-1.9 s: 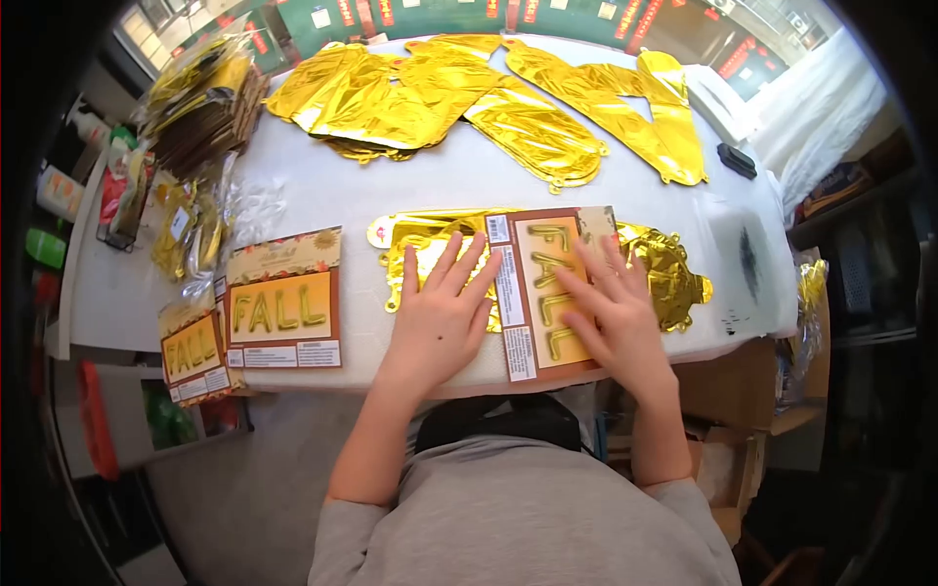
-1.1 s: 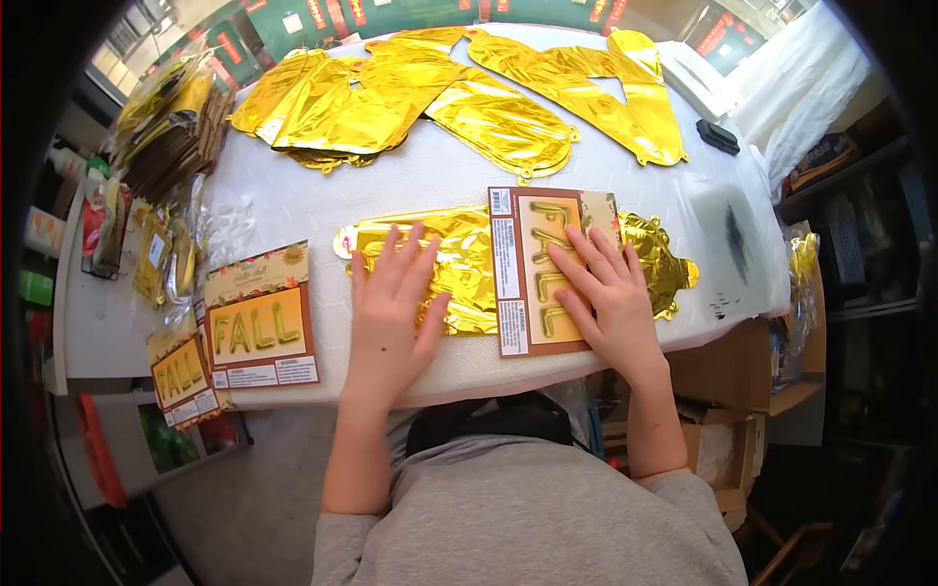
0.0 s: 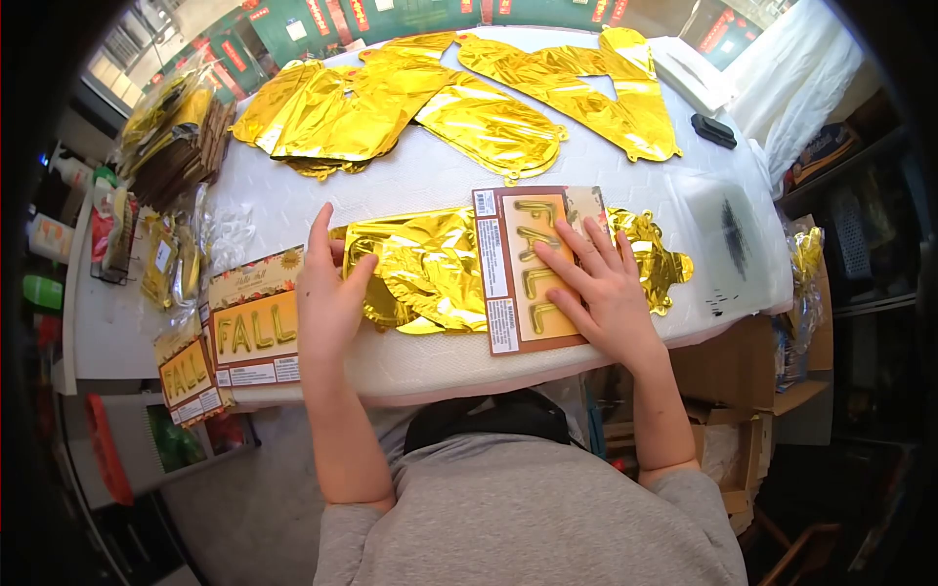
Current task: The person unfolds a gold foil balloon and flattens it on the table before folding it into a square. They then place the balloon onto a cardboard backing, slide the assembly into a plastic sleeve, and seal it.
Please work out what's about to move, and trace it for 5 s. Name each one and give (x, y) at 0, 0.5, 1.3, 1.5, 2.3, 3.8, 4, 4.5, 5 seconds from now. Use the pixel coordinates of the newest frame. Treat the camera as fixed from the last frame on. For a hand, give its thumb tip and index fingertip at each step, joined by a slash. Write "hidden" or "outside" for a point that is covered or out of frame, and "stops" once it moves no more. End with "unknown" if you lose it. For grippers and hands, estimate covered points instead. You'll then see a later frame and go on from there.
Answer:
gold foil balloon: (462, 271) (652, 267) (565, 268) (512, 274) (459, 268) (585, 260) stops
FALL cardboard backing card: (542, 270) (553, 304) (542, 216) (544, 261) (554, 269) (554, 326) (556, 327) (600, 318) (650, 307)
left hand: (369, 259)/(329, 208) (579, 222)/(619, 155) (508, 297)/(462, 214) (464, 269)/(423, 229) (439, 277)/(420, 256) (533, 266)/(501, 205) (536, 269)/(511, 203) unknown
right hand: (554, 291)/(541, 246) (548, 294)/(541, 247) (560, 305)/(554, 253) (560, 297)/(548, 249) (563, 292)/(552, 245) (577, 294)/(567, 259) (575, 294)/(567, 256) (617, 294)/(617, 261) (677, 345)/(673, 308)

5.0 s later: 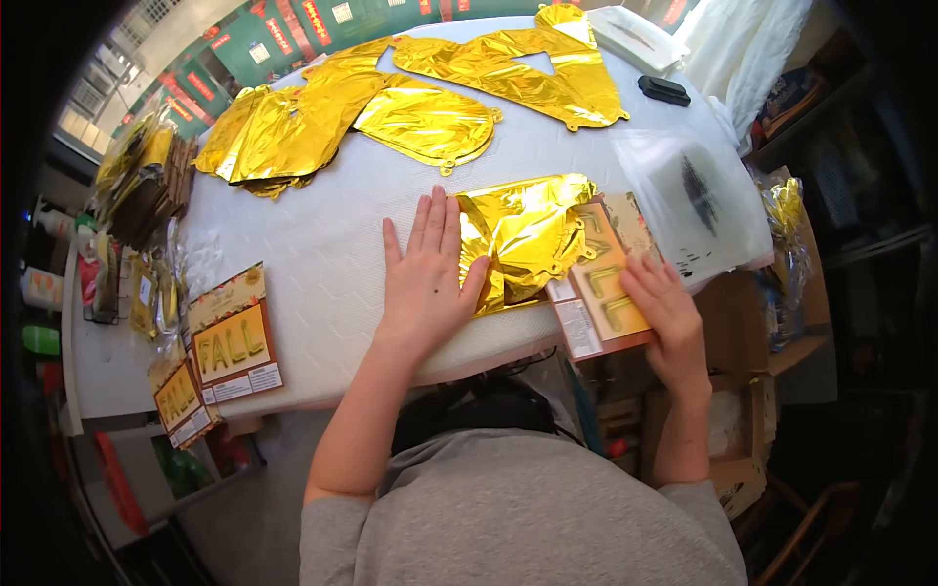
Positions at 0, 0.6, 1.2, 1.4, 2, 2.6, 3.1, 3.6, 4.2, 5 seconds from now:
gold foil balloon: (528, 242) (564, 233) (586, 209) (595, 215) (595, 215) (581, 250) (579, 255) (577, 255) (572, 271) (584, 249)
FALL cardboard backing card: (604, 275) (438, 265) (461, 252) (460, 249) (476, 244) (479, 245) (479, 250) (482, 249) (482, 256) (484, 257)
left hand: (477, 259)/(448, 198) (397, 250)/(442, 218) (395, 218)/(459, 206) (395, 214)/(458, 202) (474, 236)/(457, 164) (491, 258)/(483, 193) (489, 265)/(486, 203) (492, 266)/(497, 204) (496, 271)/(499, 209) (496, 270)/(508, 216)
right hand: (639, 311)/(628, 272) (478, 307)/(450, 252) (514, 278)/(520, 204) (517, 265)/(513, 208) (530, 260)/(524, 212) (552, 189)/(560, 179) (553, 194)/(560, 178) (554, 195)/(556, 187) (552, 221)/(543, 180) (561, 215)/(567, 197)

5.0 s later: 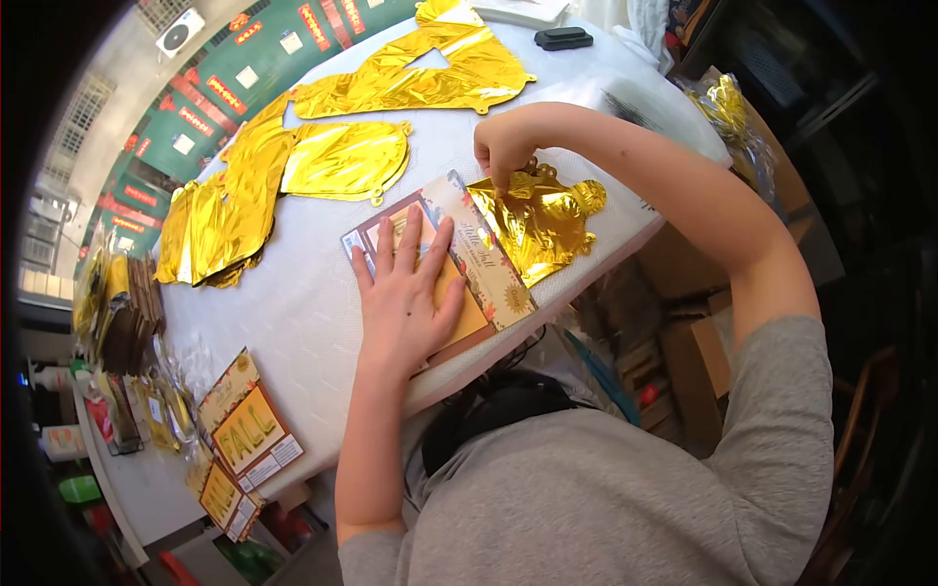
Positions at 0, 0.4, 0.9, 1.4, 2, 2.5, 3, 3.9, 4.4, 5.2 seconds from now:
gold foil balloon: (535, 223) (528, 215) (463, 261) (484, 235) (457, 253) (436, 268) (425, 253) (478, 319) (473, 337) (533, 274)
FALL cardboard backing card: (440, 268) (437, 271) (432, 286) (431, 275) (419, 283) (381, 369) (329, 361) (329, 361) (329, 361) (318, 368)
left hand: (454, 277)/(447, 222) (458, 280)/(447, 221) (452, 290)/(432, 234) (459, 282)/(439, 222) (455, 302)/(402, 246) (415, 434)/(369, 370) (507, 325)/(451, 260) (475, 365)/(484, 319) (388, 339)/(400, 301) (392, 384)/(358, 341)
right hand: (500, 199)/(501, 179) (482, 184)/(476, 174) (430, 205)/(440, 212) (481, 250)/(473, 194) unknown

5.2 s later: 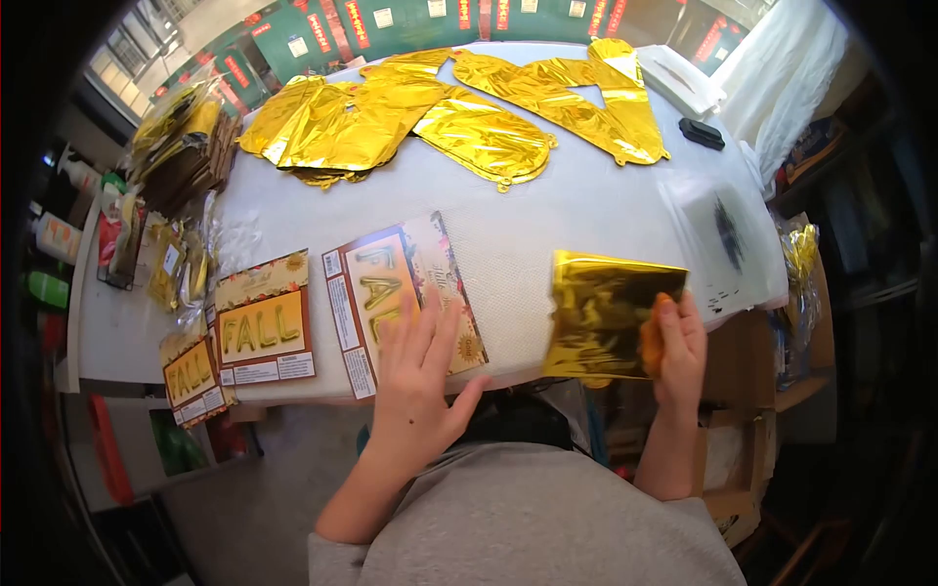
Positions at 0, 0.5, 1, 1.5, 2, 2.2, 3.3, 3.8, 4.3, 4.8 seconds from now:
gold foil balloon: (613, 318) (703, 298) (690, 298) (677, 308) (502, 311) (600, 255) (513, 307) (478, 308) (471, 320) (473, 322)
FALL cardboard backing card: (402, 303) (466, 304) (456, 304) stops
small white ribbon bundle: hidden hidden hidden hidden (381, 375) (507, 330) hidden hidden hidden hidden
left hand: (455, 352)/(451, 298) (401, 334)/(367, 280) (262, 228)/(265, 217) (352, 253)/(365, 232) (372, 338)/(391, 321) (494, 326)/(477, 288) (461, 327)/(455, 303) (485, 330)/(454, 268) (496, 344)/(459, 282) (493, 346)/(457, 278)
right hand: (663, 302)/(655, 289) (738, 314)/(731, 293) (731, 311)/(722, 291) (720, 313)/(709, 290) (558, 263)/(547, 264) (644, 248)/(624, 232) (573, 269)/(552, 257) (517, 282)/(536, 240) (498, 318)/(493, 266) (496, 321)/(494, 263)

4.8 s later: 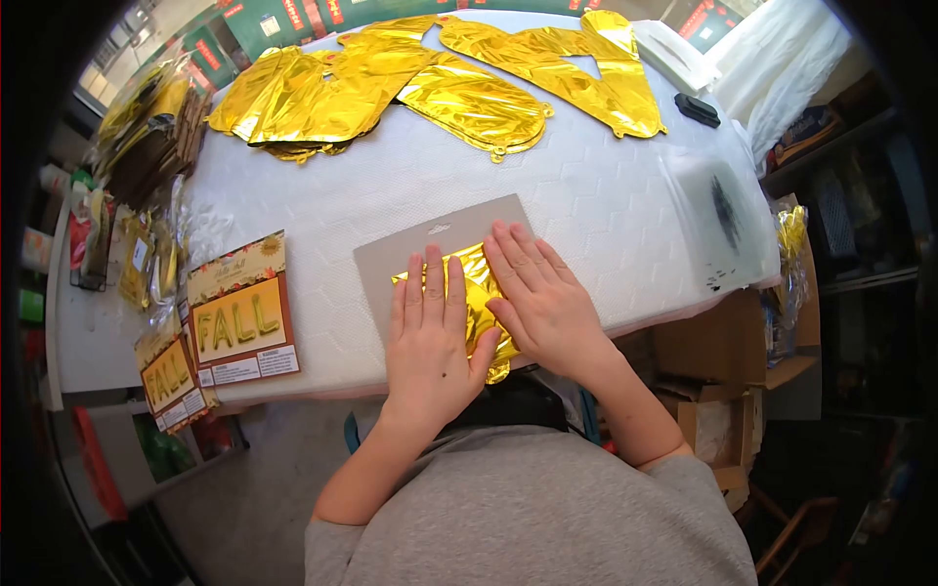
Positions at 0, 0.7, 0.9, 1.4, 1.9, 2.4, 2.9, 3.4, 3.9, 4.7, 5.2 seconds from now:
gold foil balloon: (469, 303) (482, 297) (481, 298) (472, 299) (475, 295) (476, 287) (475, 292) (473, 297) (471, 300) (476, 323) (523, 395)
FALL cardboard backing card: (451, 281) (451, 281) (451, 281) (451, 281) (451, 281) (451, 281) (451, 281) (457, 280) (460, 279) (469, 305) (526, 370)
clear plastic sleeve: (721, 220) (721, 220) (721, 220) (721, 220) (721, 220) (721, 220) (721, 220) (721, 220) (721, 220) (639, 229) (586, 237)
left hand: (491, 328)/(451, 256) (487, 324)/(457, 253) (486, 323)/(462, 253) (484, 325)/(468, 256) (491, 331)/(475, 257) (477, 322)/(467, 255) (502, 337)/(484, 261) (504, 334)/(495, 265) (497, 362)/(489, 265) (472, 376)/(498, 298) (489, 431)/(561, 382)
right hand: (494, 301)/(491, 239) outside outside (539, 346)/(535, 322) (530, 335)/(534, 314) (494, 342)/(495, 327) (501, 326)/(500, 316) (517, 294)/(496, 241) (503, 304)/(501, 236) (609, 311)/(611, 285) (573, 304)/(573, 275)

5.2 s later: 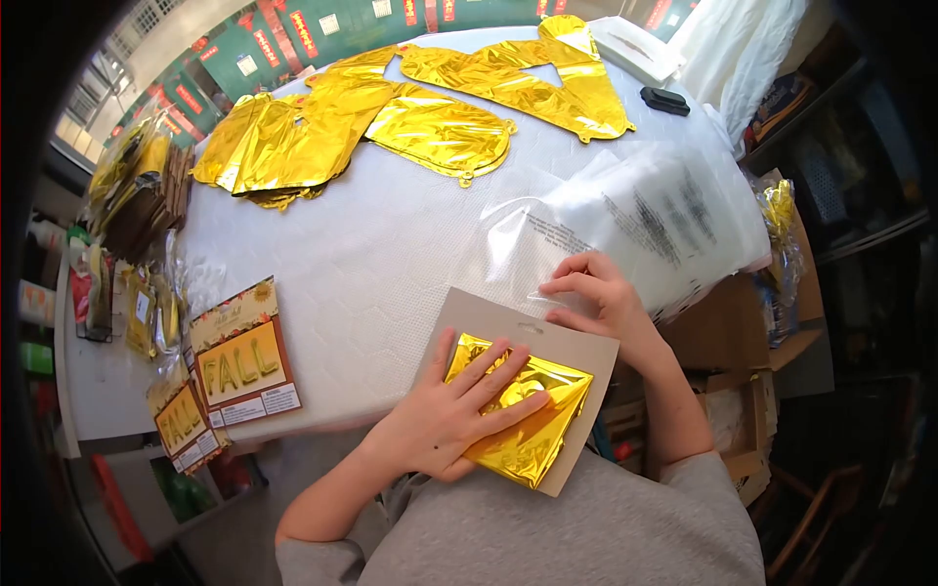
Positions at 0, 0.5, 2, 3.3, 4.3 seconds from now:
gold foil balloon: (513, 410) (528, 414) hidden (513, 370) (526, 344)
FALL cardboard backing card: (513, 387) (528, 388) hidden (509, 351) (523, 328)
clear plastic sleeve: (550, 252) (560, 253) (570, 261) (569, 274) (569, 266)
right hand: (554, 316)/(551, 288) (563, 302)/(558, 285) (586, 348)/(577, 328) (557, 354)/(553, 336) (550, 327)/(524, 272)

